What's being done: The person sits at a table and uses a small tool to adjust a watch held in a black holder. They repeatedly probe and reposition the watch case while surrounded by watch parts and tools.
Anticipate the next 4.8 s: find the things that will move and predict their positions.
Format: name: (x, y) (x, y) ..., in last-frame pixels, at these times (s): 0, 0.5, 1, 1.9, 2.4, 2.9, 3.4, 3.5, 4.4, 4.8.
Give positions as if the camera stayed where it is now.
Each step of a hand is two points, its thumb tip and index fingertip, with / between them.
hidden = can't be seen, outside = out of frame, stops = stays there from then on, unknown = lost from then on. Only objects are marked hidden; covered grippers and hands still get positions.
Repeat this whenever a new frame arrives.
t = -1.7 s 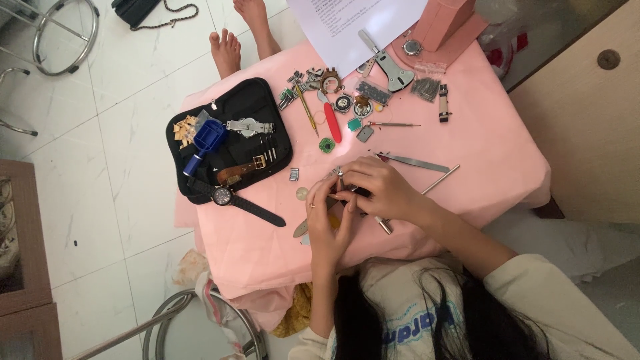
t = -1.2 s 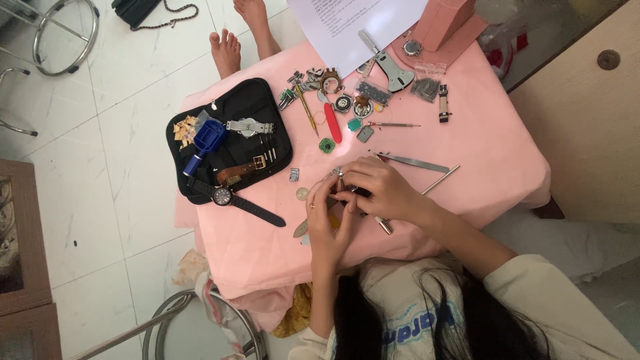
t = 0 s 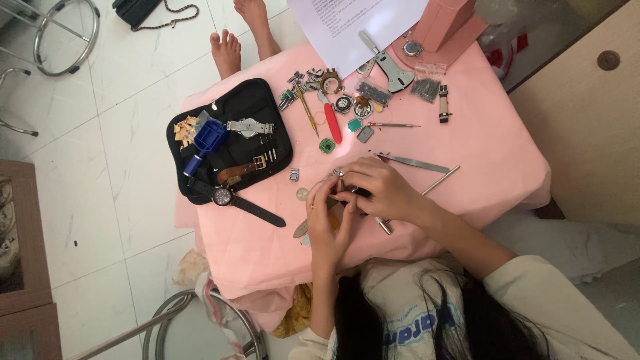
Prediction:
left hand: (353, 199)/(334, 176) (354, 200)/(334, 176) (355, 198)/(334, 175) (355, 198)/(336, 175) (355, 199)/(336, 176) (356, 199)/(337, 175) (354, 203)/(327, 177) (356, 208)/(330, 185) stops
right hand: (337, 194)/(349, 188) (337, 196)/(349, 190) (337, 197)/(347, 193) (338, 199)/(347, 194) (337, 199)/(347, 193) (338, 199)/(347, 193) (337, 199)/(346, 194) (337, 199)/(346, 195) (337, 199)/(332, 191) (337, 202)/(334, 199)

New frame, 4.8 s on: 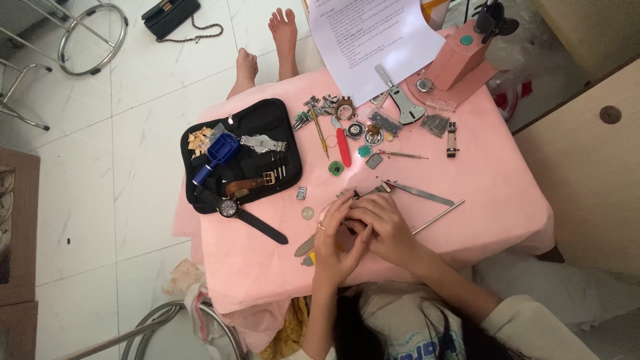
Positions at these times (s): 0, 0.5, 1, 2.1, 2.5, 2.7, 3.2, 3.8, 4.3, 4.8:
left hand: (370, 228)/(350, 203) (370, 228)/(351, 210) (371, 228)/(355, 212) (372, 228)/(359, 213) (370, 226)/(358, 213) (370, 227)/(359, 212) (369, 226)/(361, 212) (363, 225)/(356, 211) stops

